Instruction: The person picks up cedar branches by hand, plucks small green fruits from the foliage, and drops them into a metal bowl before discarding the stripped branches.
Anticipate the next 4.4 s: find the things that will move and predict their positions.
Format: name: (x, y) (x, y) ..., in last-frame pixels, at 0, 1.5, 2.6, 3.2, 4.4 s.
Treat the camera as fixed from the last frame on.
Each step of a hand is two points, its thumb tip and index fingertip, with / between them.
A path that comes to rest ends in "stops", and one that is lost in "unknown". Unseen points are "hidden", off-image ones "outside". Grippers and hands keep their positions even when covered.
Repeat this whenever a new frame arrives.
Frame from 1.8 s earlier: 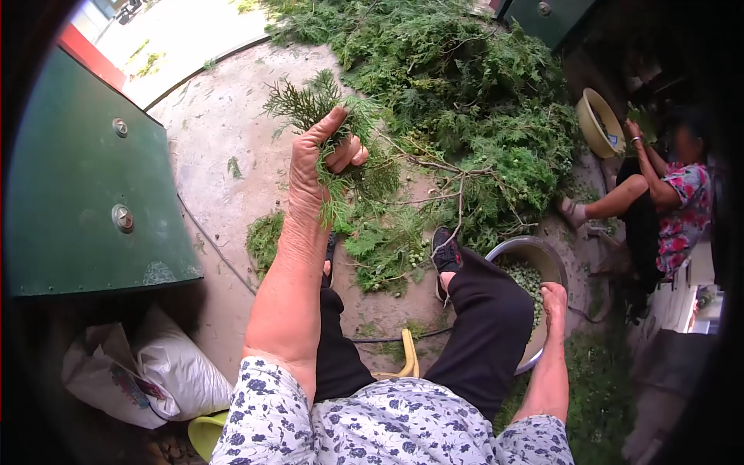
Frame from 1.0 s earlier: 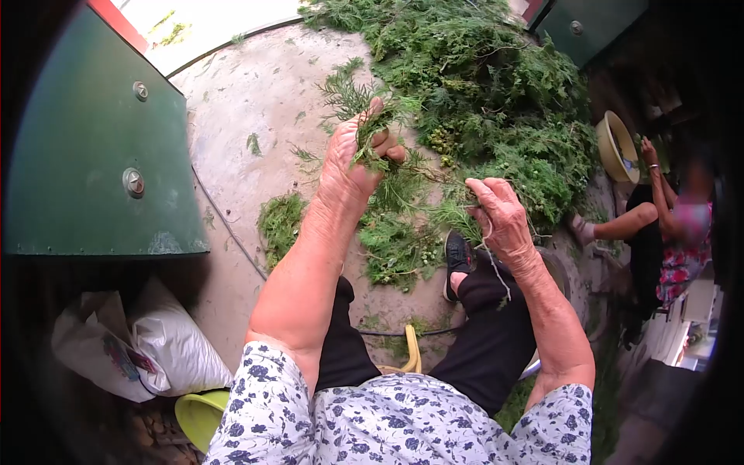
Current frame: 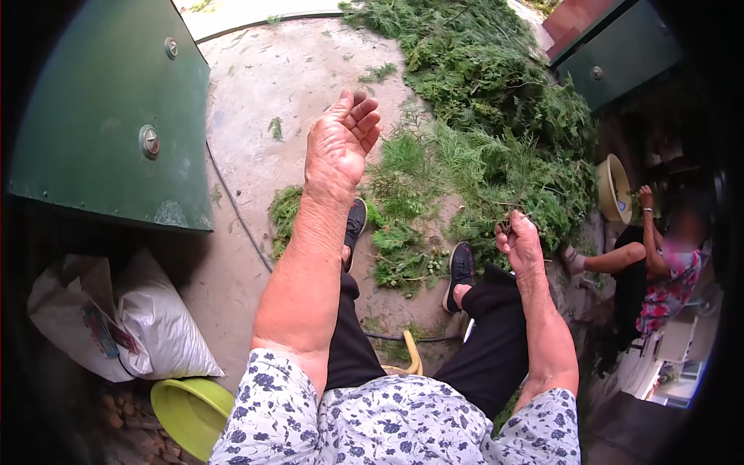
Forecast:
bushy cedar branch with green fruits: (402, 250) (402, 250) (402, 250) (404, 242) (489, 222)
left hand: (344, 92)/(358, 96) (339, 102)/(348, 102) (395, 106)/(403, 108) (410, 119)/(418, 119) (460, 244)/(445, 230)
right hand: (519, 209)/(511, 217) (434, 224)/(431, 222) (429, 244)/(433, 233) (436, 239)/(437, 235) (502, 300)/(502, 289)

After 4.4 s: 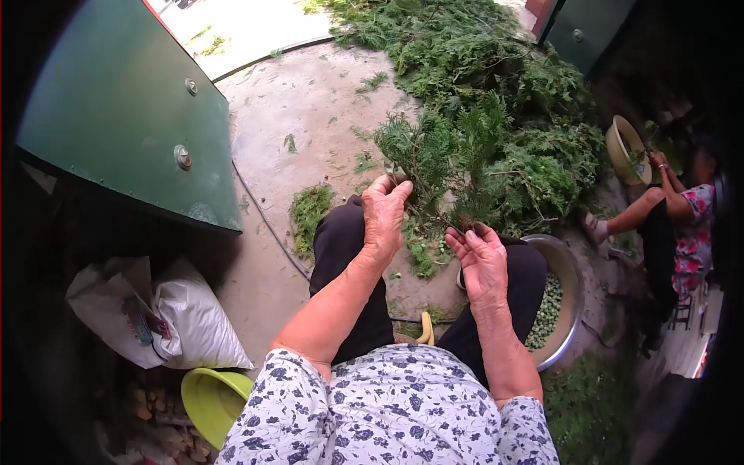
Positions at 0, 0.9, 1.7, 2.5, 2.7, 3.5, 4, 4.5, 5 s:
bushy cedar branch with green fruits: (444, 163) (462, 176) (430, 193) (438, 194) (435, 196) (429, 219) (430, 229) (430, 231) (440, 215)
left hand: (412, 180)/(404, 175) (349, 215)/(339, 192) (398, 190)/(408, 188) (407, 192)/(418, 194) (408, 195)/(416, 195) (416, 227)/(404, 207) (414, 227)/(411, 218) (423, 234)/(427, 229) (434, 198)/(438, 197)
right hand: (471, 230)/(471, 222) (478, 238)/(480, 227) (462, 245)/(458, 239) (446, 252)/(440, 248) (440, 254)/(432, 252) (475, 239)/(475, 223) (479, 238)/(480, 231) (463, 248)/(461, 241) (475, 223)/(473, 213)

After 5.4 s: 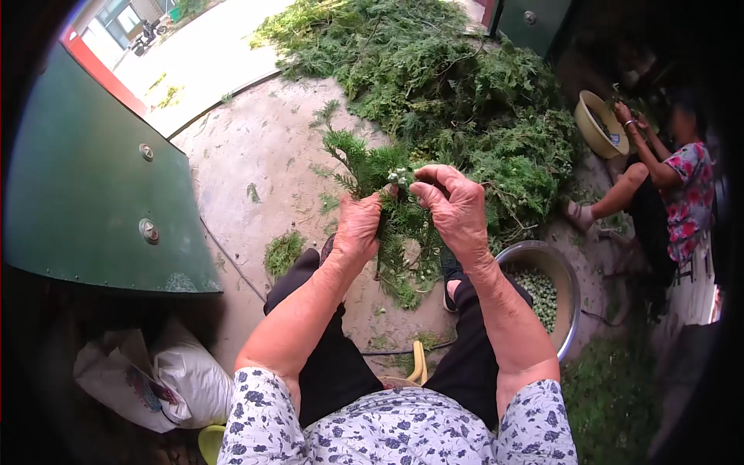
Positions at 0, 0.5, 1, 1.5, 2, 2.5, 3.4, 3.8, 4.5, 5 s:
bushy cedar branch with green fruits: (393, 198) (384, 195) (386, 197) (386, 196) (391, 198) (409, 208) (405, 212) (400, 202) (388, 196) (385, 193)
handful of small green fruits: hidden hidden hidden hidden (428, 177) (436, 172) (451, 162) (472, 176) hidden hidden
left hand: (392, 183)/(388, 180) (387, 189)/(383, 183) (391, 190)/(396, 190) (390, 188)/(395, 185) (397, 199)/(400, 194) (414, 206)/(410, 201) (402, 205)/(386, 180) (388, 174)/(382, 170) (383, 179)/(387, 176) (394, 184)/(397, 185)
right hand: (418, 183)/(419, 173) (406, 178)/(404, 176) (405, 176)/(405, 177) (406, 180)/(407, 173) (437, 160)/(425, 170) (417, 171)/(415, 158) (464, 151)/(455, 150) (480, 148)/(467, 157) (413, 199)/(412, 194) (410, 199)/(407, 198)

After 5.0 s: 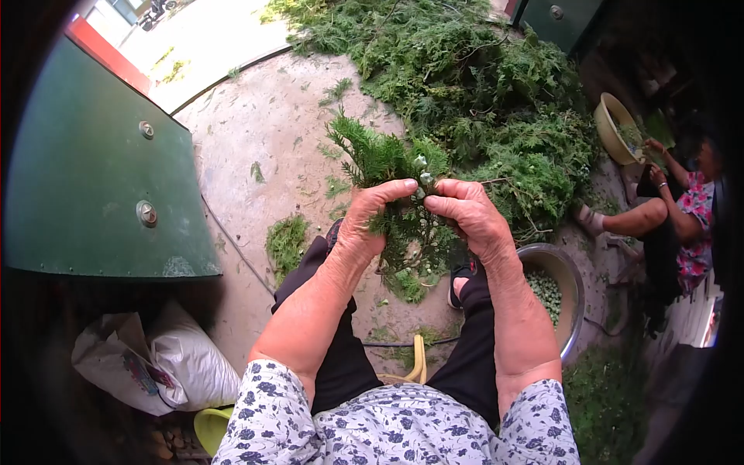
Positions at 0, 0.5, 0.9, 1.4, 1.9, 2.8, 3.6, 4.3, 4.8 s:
bushy cedar branch with green fruits: (401, 192) (402, 188) (400, 197) (407, 195) (404, 193) (401, 199) (387, 172) (393, 156) (388, 155)
handful of small green fruits: hidden hidden hidden hidden (467, 201) (449, 213) (554, 252) hidden hidden
left hand: (413, 184)/(416, 185) (416, 187)/(411, 172) (423, 193)/(419, 179) (430, 194)/(425, 180) (408, 177)/(407, 173) (423, 204)/(423, 189) (367, 156)/(375, 153) (359, 141)/(374, 139) unknown
right hand: (429, 201)/(424, 198) (443, 180)/(451, 167) (429, 188)/(429, 195) (433, 186)/(428, 172) (457, 173)/(453, 168) (430, 184)/(427, 186) (560, 232)/(554, 230) (461, 212)/(455, 204) (569, 270)/(568, 260)

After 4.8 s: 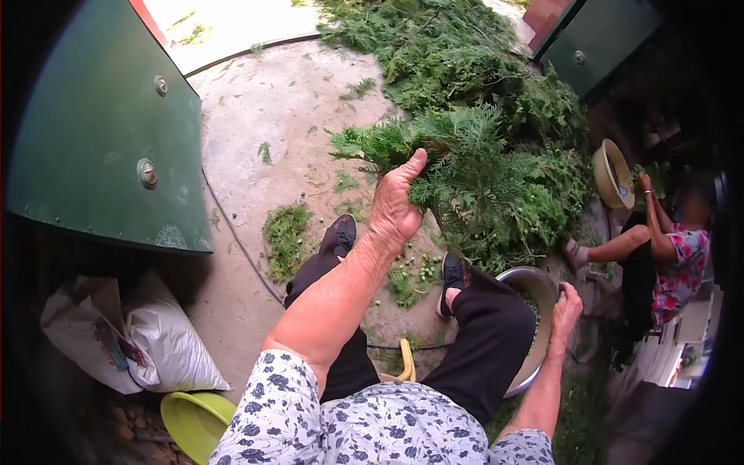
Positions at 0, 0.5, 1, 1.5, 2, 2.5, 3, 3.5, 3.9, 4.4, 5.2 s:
bushy cedar branch with green fruits: (445, 163) (441, 161) (454, 167) (418, 298) hidden hidden hidden hidden hidden hidden hidden
small cedar sprig with green fruits: (401, 285) (401, 285) (401, 285) (401, 285) (401, 285) (401, 285) (397, 232) (409, 144) (447, 133) (514, 135) (551, 138)
right hand: (562, 291)/(562, 283) (457, 229)/(448, 232) (482, 232)/(479, 244) (426, 267)/(433, 270) (459, 146)/(454, 144) (424, 268)/(424, 267) (388, 279)/(391, 257) (422, 203)/(411, 172) (454, 180)/(455, 166) (468, 175)/(459, 172) (474, 179)/(470, 170)

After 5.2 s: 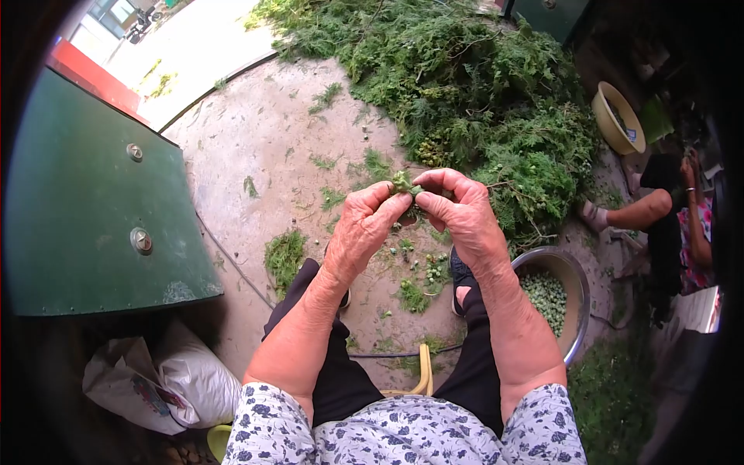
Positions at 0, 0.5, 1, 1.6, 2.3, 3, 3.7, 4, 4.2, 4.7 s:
small cedar sprig with green fruits: (402, 186) (400, 187) (402, 195) (408, 202) (371, 191) (376, 185) (380, 186) (370, 179) (378, 184) (382, 195)
handful of small green fruits: hidden hidden hidden (432, 193) hidden hidden (451, 193) (444, 202) (442, 202) (438, 203)
left hand: (407, 198)/(416, 197) (405, 202)/(404, 210) (414, 209)/(399, 220) (417, 213)/(404, 222) (339, 166)/(349, 177) (389, 192)/(385, 192) (396, 196)/(393, 188) (384, 188)/(379, 179) (391, 193)/(388, 186) (404, 202)/(402, 191)
right hand: (421, 194)/(416, 183) (419, 200)/(424, 187) (413, 205)/(411, 178) (439, 181)/(425, 187) (413, 200)/(419, 181) (419, 190)/(424, 181) (449, 168)/(440, 167) (437, 179)/(434, 172) (418, 193)/(419, 183) (439, 178)/(432, 179)

